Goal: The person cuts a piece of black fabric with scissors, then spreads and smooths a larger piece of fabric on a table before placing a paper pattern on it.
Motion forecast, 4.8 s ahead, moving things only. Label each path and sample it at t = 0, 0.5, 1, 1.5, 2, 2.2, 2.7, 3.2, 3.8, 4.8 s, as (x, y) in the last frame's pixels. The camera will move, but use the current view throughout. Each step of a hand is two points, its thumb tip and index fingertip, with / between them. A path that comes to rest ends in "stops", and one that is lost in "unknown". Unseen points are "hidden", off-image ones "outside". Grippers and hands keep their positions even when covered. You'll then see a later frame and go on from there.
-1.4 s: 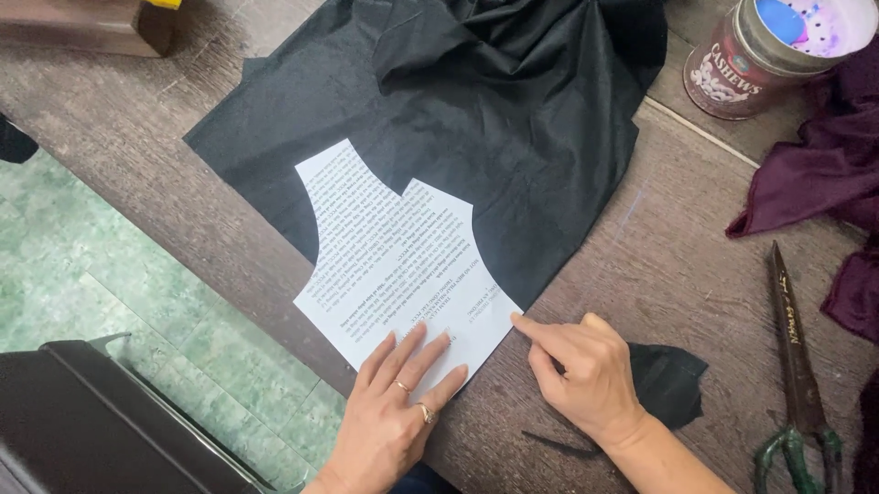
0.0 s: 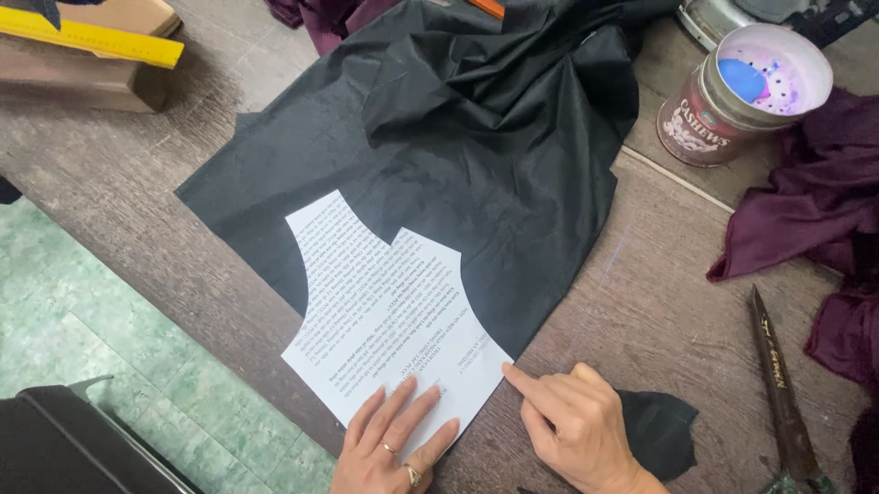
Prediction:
left hand: outside/(457, 416) (454, 486)/(452, 417) (439, 465)/(451, 428) (432, 462)/(452, 430) (430, 453)/(454, 430) (430, 455)/(453, 431) (436, 463)/(453, 431) (446, 433)/(448, 435) (443, 429)/(483, 362) (444, 423)/(492, 367)

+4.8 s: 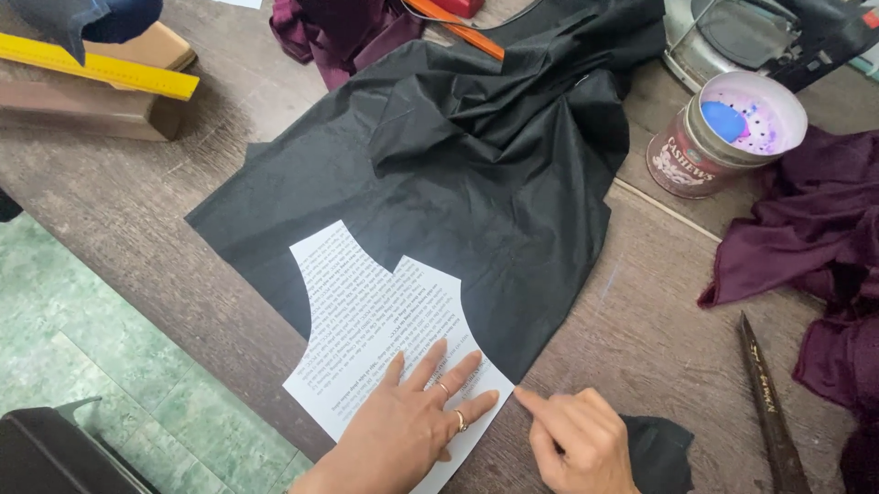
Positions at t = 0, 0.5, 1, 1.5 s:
right hand: (546, 407)/(519, 392) (548, 391)/(524, 360) (552, 387)/(528, 369) (540, 397)/(513, 381)

